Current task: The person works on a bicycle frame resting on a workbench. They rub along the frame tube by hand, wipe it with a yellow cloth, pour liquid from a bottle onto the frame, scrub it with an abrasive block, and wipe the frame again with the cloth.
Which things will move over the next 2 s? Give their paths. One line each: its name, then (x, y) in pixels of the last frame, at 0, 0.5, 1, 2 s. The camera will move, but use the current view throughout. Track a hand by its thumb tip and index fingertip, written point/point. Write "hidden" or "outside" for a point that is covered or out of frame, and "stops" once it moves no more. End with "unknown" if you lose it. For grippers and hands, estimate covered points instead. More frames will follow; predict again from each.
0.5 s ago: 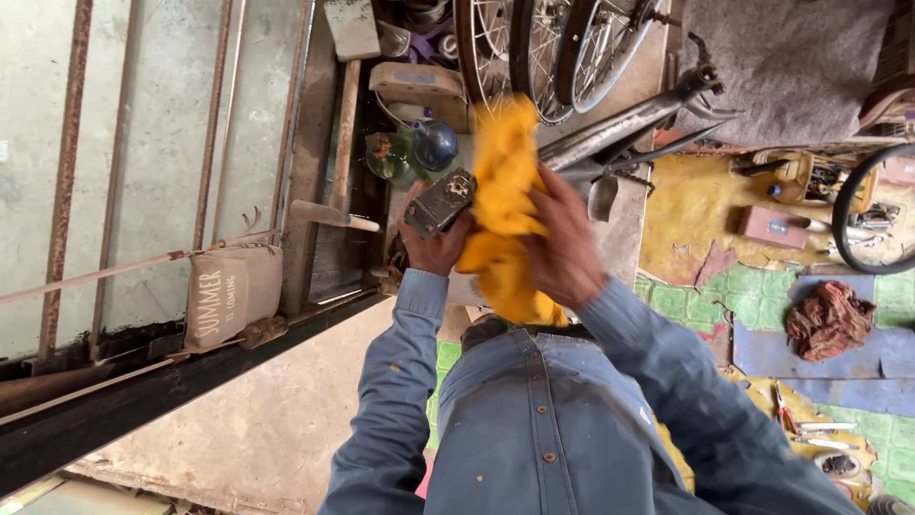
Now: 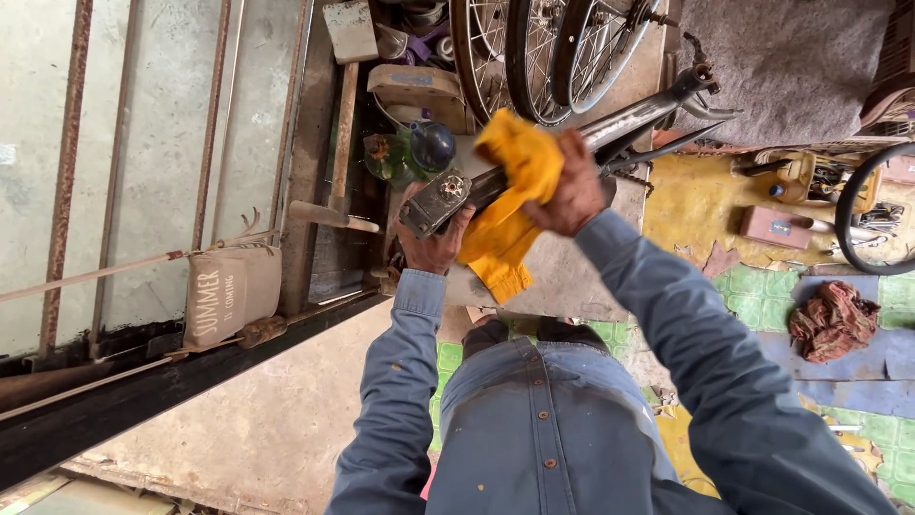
yellow cloth: (510, 197) (578, 159) (511, 228) (548, 178)
dark metal bicycle frame: (586, 140) (550, 157) (578, 142) (528, 162)
left hand: (467, 208)/(448, 189) (473, 210)/(447, 190) (476, 218)/(421, 156) (393, 198)/(435, 177)
right hand: (524, 197)/(518, 162) (601, 128)/(623, 90) (468, 229)/(448, 164) (539, 180)/(540, 140)

